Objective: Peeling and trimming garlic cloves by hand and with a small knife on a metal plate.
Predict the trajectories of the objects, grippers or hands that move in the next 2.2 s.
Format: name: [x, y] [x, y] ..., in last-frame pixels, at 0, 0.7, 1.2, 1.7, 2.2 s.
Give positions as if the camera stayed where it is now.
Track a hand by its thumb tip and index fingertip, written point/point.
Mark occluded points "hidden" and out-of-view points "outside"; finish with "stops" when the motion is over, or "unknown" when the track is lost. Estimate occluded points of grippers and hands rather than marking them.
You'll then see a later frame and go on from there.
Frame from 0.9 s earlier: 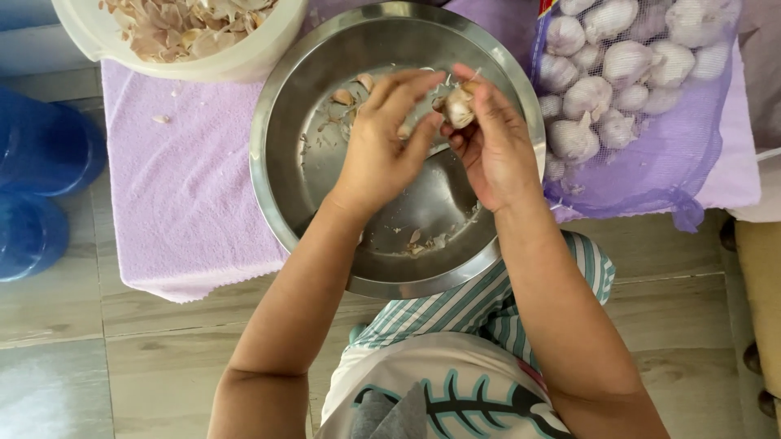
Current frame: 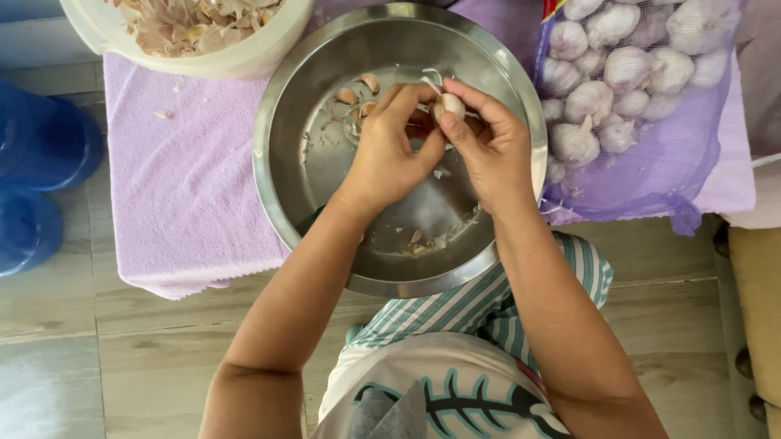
partly peeled garlic bulb: [449, 109] [439, 110] [442, 113] [448, 118] [447, 126]
left hand: [438, 128]/[441, 99] [427, 129]/[433, 80] [431, 125]/[439, 92] [435, 145]/[445, 95] [434, 144]/[449, 100]
right hand: [440, 118]/[447, 84] [435, 128]/[442, 88] [456, 105]/[449, 86] [442, 115]/[447, 104] [442, 116]/[447, 113]

